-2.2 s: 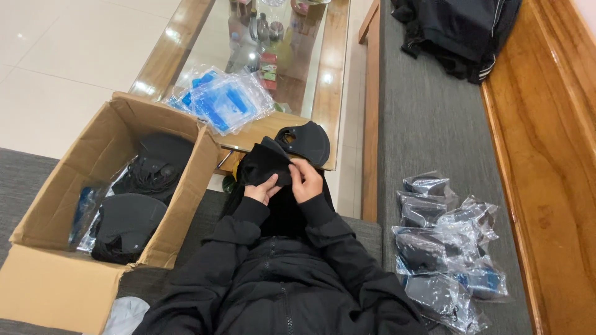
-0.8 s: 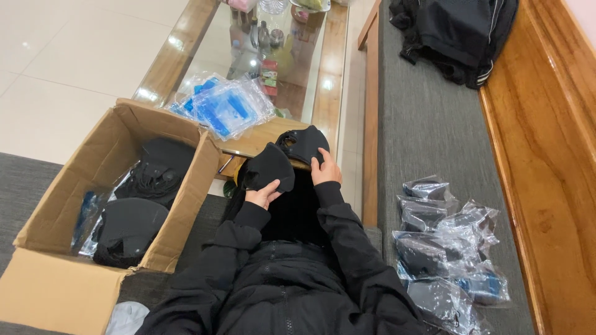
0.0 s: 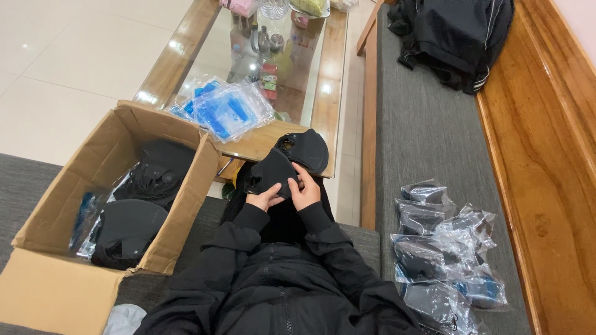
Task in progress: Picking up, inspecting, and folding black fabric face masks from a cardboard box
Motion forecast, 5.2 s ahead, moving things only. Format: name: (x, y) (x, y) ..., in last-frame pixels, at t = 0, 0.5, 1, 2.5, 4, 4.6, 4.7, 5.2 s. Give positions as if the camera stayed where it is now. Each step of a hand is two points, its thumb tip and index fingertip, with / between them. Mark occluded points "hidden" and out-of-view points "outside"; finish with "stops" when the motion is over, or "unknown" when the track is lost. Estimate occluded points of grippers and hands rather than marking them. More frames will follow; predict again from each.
black face mask: hidden hidden (272, 166) (272, 165) (304, 145) stops
right hand: (291, 180)/(294, 163) (292, 177)/(291, 167) (283, 185)/(284, 178) (288, 175)/(288, 171) (313, 160)/(318, 151) (288, 172)/(293, 162) (287, 175)/(292, 161) (290, 171)/(293, 153)

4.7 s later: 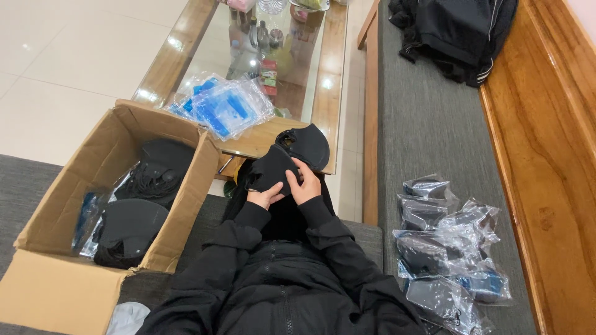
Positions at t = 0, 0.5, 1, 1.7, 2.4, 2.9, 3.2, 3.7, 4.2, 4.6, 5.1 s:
black face mask: hidden hidden hidden hidden (272, 164) (268, 163) (272, 162) (304, 141) (303, 142) stops
left hand: (285, 178)/(273, 171) (290, 185)/(275, 173) (289, 187)/(279, 177) (288, 188)/(280, 177) (282, 179)/(270, 169) (280, 177)/(266, 168) (279, 181)/(267, 180) (275, 176)/(269, 184) (278, 180)/(267, 178) stops
right hand: (287, 172)/(292, 158) (290, 168)/(293, 149) (291, 164)/(291, 149) (292, 162)/(291, 151) (284, 175)/(286, 170) (284, 177)/(284, 172) (293, 163)/(294, 157) (314, 153)/(317, 152) (314, 155)/(321, 146) (313, 157)/(319, 149) (292, 179)/(295, 164)

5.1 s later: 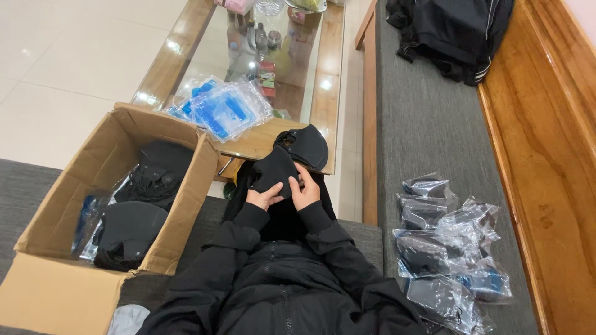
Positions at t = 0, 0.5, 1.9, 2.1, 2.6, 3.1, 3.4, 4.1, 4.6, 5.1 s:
black face mask: hidden hidden (269, 167) (269, 166) (274, 158) (303, 139) (301, 139) (303, 140) (303, 146) (303, 146)
right hand: (292, 178)/(295, 163) (291, 178)/(292, 166) (283, 181)/(284, 175) (287, 177)/(288, 172) (292, 159)/(294, 155) (314, 148)/(316, 149) (316, 150)/(324, 145) (290, 157)/(292, 141) (282, 181)/(289, 160) (284, 180)/(282, 166)

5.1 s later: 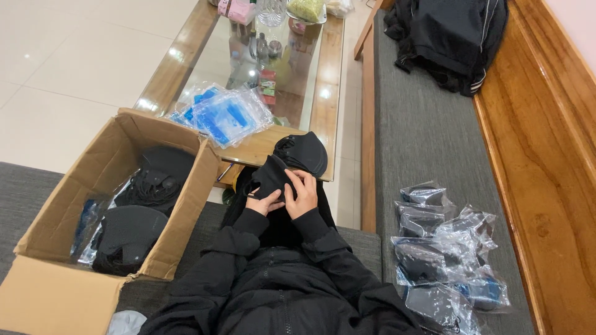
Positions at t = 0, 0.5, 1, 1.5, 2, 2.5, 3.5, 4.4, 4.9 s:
handful of black face masks: (272, 179) (268, 177) (266, 174) (267, 174) (269, 178) (262, 171) (262, 170) (266, 170) (266, 172)
black face mask: hidden (271, 171) (271, 170) (271, 170) (273, 166) (304, 142) (302, 147) stops
left hand: (282, 190)/(277, 183) (280, 185)/(275, 183) (280, 186)/(273, 179) (282, 191)/(273, 180) (279, 188)/(274, 184) (269, 182)/(271, 187) (270, 183)/(272, 189) (275, 184)/(274, 187) (278, 184)/(277, 189)
right hand: (286, 183)/(285, 170) (280, 189)/(279, 182) (282, 187)/(283, 180) (288, 183)/(288, 180) (289, 169)/(291, 165) (315, 155)/(320, 152) (314, 160)/(325, 148) (286, 178)/(285, 177) (285, 181)/(283, 182)

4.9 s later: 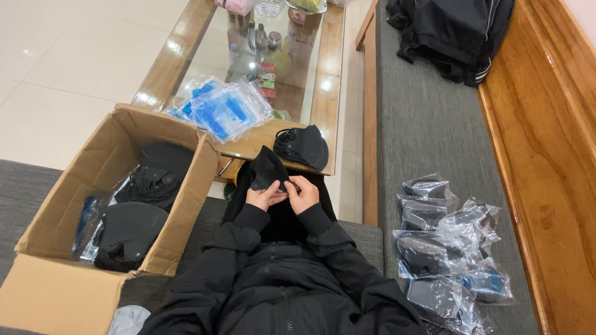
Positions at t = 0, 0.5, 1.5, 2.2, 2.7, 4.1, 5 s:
handful of black face masks: (268, 170) (268, 169) (279, 170) (283, 178) (281, 188) (291, 189) (292, 138)
left hand: (280, 183)/(280, 187) (275, 182)/(275, 185) (278, 179)/(258, 169) (272, 185)/(263, 171) (284, 188)/(275, 180) (280, 191)/(272, 189) (261, 181)/(238, 175)
right hand: (287, 180)/(286, 180) (298, 175)/(291, 169) (293, 177)/(295, 172) (299, 178)/(299, 176) (296, 183)/(297, 182) (309, 178)/(307, 180) (303, 143)/(308, 140)

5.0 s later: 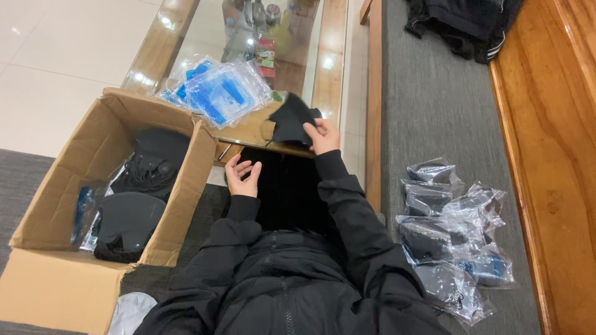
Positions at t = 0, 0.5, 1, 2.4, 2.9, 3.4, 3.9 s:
stack of black face masks: (296, 133) (296, 133) (298, 126) (313, 95) (312, 96) (314, 94) (314, 91)
handful of black face masks: (293, 119) (308, 126) (311, 127) hidden hidden hidden hidden
left hand: (262, 164)/(239, 157) (260, 165)/(241, 157) (262, 166)/(244, 157) (296, 133)/(307, 103) (300, 133)/(311, 106) (303, 135)/(313, 103) (294, 133)/(314, 102)
right hand: (305, 124)/(310, 120) (316, 131)/(321, 135) (314, 134)/(331, 125) (310, 135)/(316, 122) stops

